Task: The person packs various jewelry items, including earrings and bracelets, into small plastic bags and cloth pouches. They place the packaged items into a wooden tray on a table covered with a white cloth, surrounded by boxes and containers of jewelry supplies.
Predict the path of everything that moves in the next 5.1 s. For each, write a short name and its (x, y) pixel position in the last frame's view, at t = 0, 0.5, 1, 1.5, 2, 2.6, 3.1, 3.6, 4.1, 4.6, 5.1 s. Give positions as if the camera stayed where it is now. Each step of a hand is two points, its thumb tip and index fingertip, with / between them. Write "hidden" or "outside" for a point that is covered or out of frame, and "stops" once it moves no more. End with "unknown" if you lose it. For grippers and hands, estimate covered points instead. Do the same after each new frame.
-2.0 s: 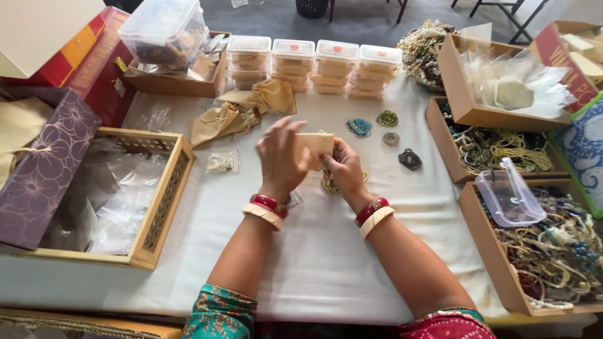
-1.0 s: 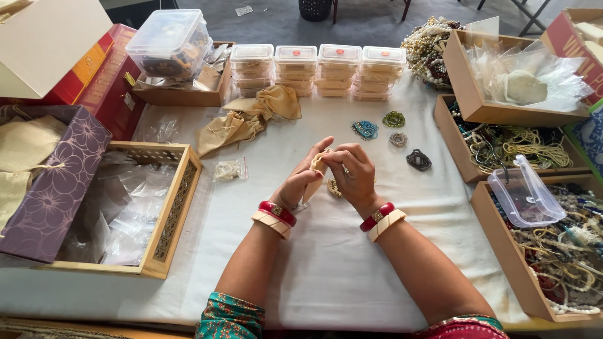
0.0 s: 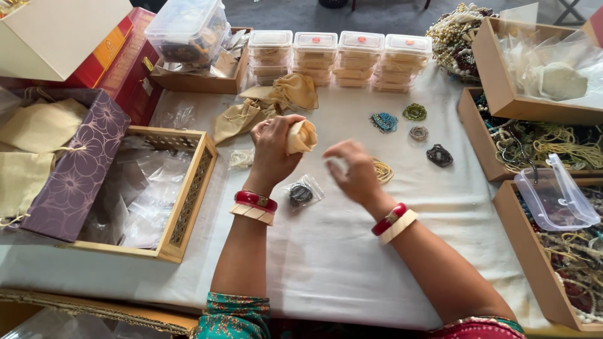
beige cloth drawstring pouch: (301, 137) (311, 144) (328, 154) (333, 151) (346, 179) (347, 180) (345, 188) (346, 189) (344, 184) (341, 163) (333, 159)
small plastic bag of dark beads: (302, 193) (353, 141) (349, 158) (349, 150) (350, 149) hidden hidden hidden hidden hidden hidden
left hand: (306, 145)/(301, 119) (313, 150)/(310, 126) (322, 157)/(326, 135) (338, 160)/(330, 139) (352, 169)/(355, 159) (355, 166)/(355, 140) (357, 177)/(360, 150) (355, 177)/(362, 158) (355, 176)/(358, 165) (343, 155)/(344, 148) (315, 130)/(330, 135)
right hand: (328, 164)/(327, 156) (349, 146)/(356, 134) (339, 155)/(341, 150) (337, 159)/(347, 132) (350, 157)/(343, 144) (347, 157)/(341, 155) (339, 172)/(340, 164) (344, 173)/(340, 160) (341, 169)/(339, 159) (360, 138)/(353, 134) (345, 155)/(346, 154)

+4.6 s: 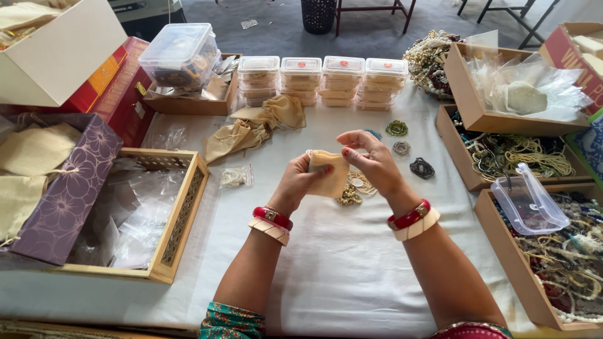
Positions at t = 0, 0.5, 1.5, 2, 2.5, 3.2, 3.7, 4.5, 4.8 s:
beige cloth drawstring pouch: (328, 174) (320, 171) (323, 154) (275, 136) (274, 128) (284, 125) stops
small clear zip bag: hidden hidden hidden hidden hidden hidden hidden (269, 135) (236, 127)
left hand: (330, 167)/(331, 160) (303, 144)/(317, 148) (303, 154)/(312, 139) (269, 134)/(265, 129) (259, 122)/(255, 122) (147, 181)/(148, 176) (150, 208)/(140, 194) (272, 135)/(272, 136) (243, 120)/(235, 116)
right hand: (344, 150)/(338, 146) (332, 167)/(333, 166) (365, 136)/(356, 138) (350, 140)/(345, 137) (329, 162)/(331, 154) (311, 177)/(310, 177) (308, 175)/(309, 177) (363, 158)/(363, 155) (377, 157)/(377, 157)

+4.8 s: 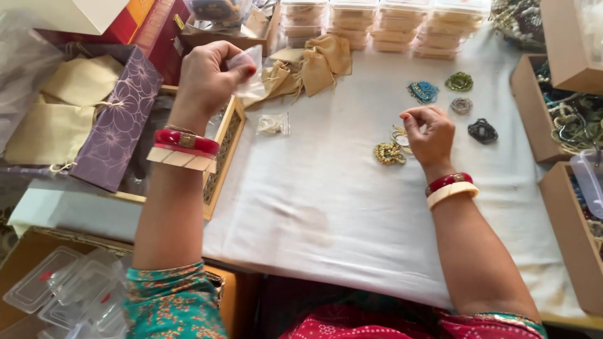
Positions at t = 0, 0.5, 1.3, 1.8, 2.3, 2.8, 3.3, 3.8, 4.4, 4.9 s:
small clear zip bag: (248, 75) (368, 109) (366, 119) (368, 122) (373, 129) (382, 114) (378, 120) (375, 119) (355, 120) (351, 125)
gold bead bracelet: (387, 153) (387, 153) (387, 153) (387, 153) (387, 153) (387, 153) (387, 153) (387, 153) (387, 153) (366, 144)
left hand: (255, 67)/(247, 62) (365, 107)/(356, 102) (359, 135)/(364, 108) (376, 141)/(369, 101) (371, 139)/(375, 103) (382, 129)/(376, 116) (380, 134)/(376, 114) (371, 126)/(373, 110) (367, 122)/(357, 106) (362, 124)/(355, 112)
right hand: (405, 115)/(405, 115) (373, 120)/(372, 122) (375, 124)/(369, 117) (366, 126)/(374, 128) (381, 122)/(378, 124) (383, 112)/(382, 117) (377, 121)/(380, 120) (382, 120)/(385, 110) (397, 127)/(395, 122) (382, 148)/(382, 138)

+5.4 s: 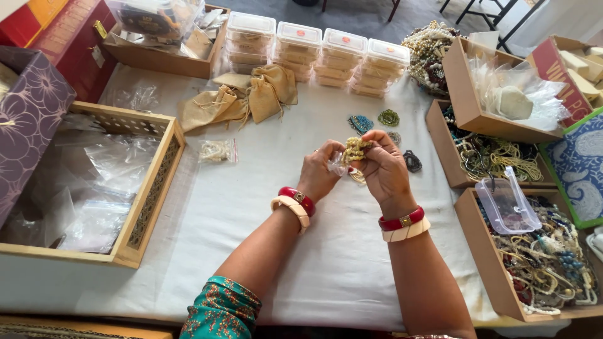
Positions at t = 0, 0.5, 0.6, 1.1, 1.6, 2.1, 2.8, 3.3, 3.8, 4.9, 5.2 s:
small clear zip bag: (337, 165) (346, 159) (344, 159) (339, 163) (337, 163) (334, 178) (344, 156) (343, 156) (346, 155) (349, 148) (349, 144)
gold bead bracelet: (355, 149) (354, 154) (350, 154) (340, 163) (337, 163) (333, 182) (341, 156) (342, 158) (346, 155) (348, 151) (346, 147)
left hand: (349, 166)/(343, 151) (345, 165)/(346, 147) (344, 164)/(346, 145) (349, 161)/(344, 143) (354, 175)/(343, 129) (342, 172)/(359, 147) (349, 164)/(349, 147) (351, 168)/(351, 159) (354, 166)/(350, 153) (347, 163)/(344, 151) (344, 152)/(343, 147)
right hand: (368, 146)/(367, 137) (348, 156)/(359, 147) (342, 158)/(356, 147) (344, 154)/(345, 144) (342, 159)/(345, 155) (344, 179)/(347, 171) (340, 168)/(344, 162) (354, 152)/(355, 150) (360, 152)/(359, 147) stops

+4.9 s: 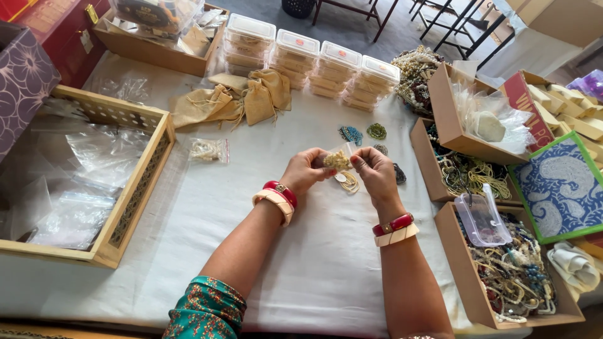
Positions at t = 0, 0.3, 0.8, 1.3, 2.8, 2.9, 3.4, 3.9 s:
small clear zip bag: (339, 158) (340, 155) (338, 173) (321, 162) hidden hidden (253, 143) (253, 143)
gold bead bracelet: (337, 161) (336, 158) (333, 176) (309, 163) hidden hidden (251, 142) (251, 142)
left hand: (336, 173)/(333, 161) (333, 162)/(332, 157) (332, 164)/(332, 163) (311, 148)/(304, 138) (272, 168)/(254, 132) (275, 162)/(255, 132) outside outside
right hand: (353, 156)/(352, 157) (352, 158)/(351, 159) (348, 156)/(346, 159) (372, 146)/(370, 140) (362, 152)/(366, 142) (360, 153)/(363, 143) (358, 160)/(359, 150) (357, 157)/(358, 147)

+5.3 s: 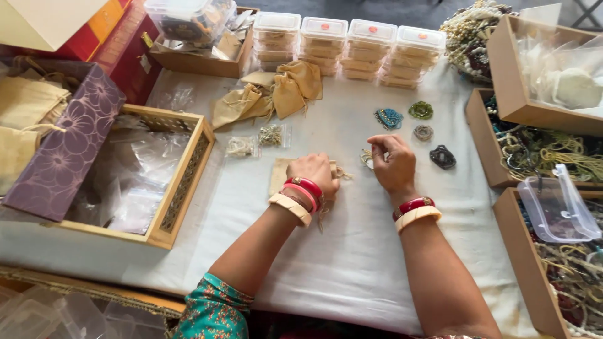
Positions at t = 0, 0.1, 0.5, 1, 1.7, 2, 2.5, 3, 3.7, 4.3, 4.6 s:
small clear zip bag: (274, 137) (274, 137) (274, 137) (274, 137) (298, 123) (307, 118) (296, 144) hidden hidden hidden hidden
gold bead bracelet: (270, 137) (270, 137) (270, 137) (270, 137) (278, 140) (283, 142) (292, 146) hidden hidden hidden hidden
beige cloth drawstring pouch: (297, 176) (299, 179) (304, 176) (323, 158) (228, 125) (228, 127) (295, 158) (300, 173) (322, 168) (320, 158) (321, 152)
left hand: (336, 181)/(321, 168) (330, 177)/(321, 170) (340, 174)/(329, 162) (333, 190)/(332, 119) (249, 116)/(216, 65) (244, 125)/(223, 66) (317, 179)/(322, 112) (326, 192)/(346, 136) (338, 171)/(350, 160) (332, 148)/(344, 148) (317, 134)/(330, 134)
right hand: (375, 145)/(372, 140) (374, 145)/(371, 141) (367, 151)/(361, 148) (339, 174)/(339, 166) (298, 120)/(302, 115) (308, 120)/(312, 118) (327, 135)/(321, 133) (315, 158)/(317, 143) (335, 149)/(332, 125) (326, 148)/(316, 125) (338, 139)/(342, 110)

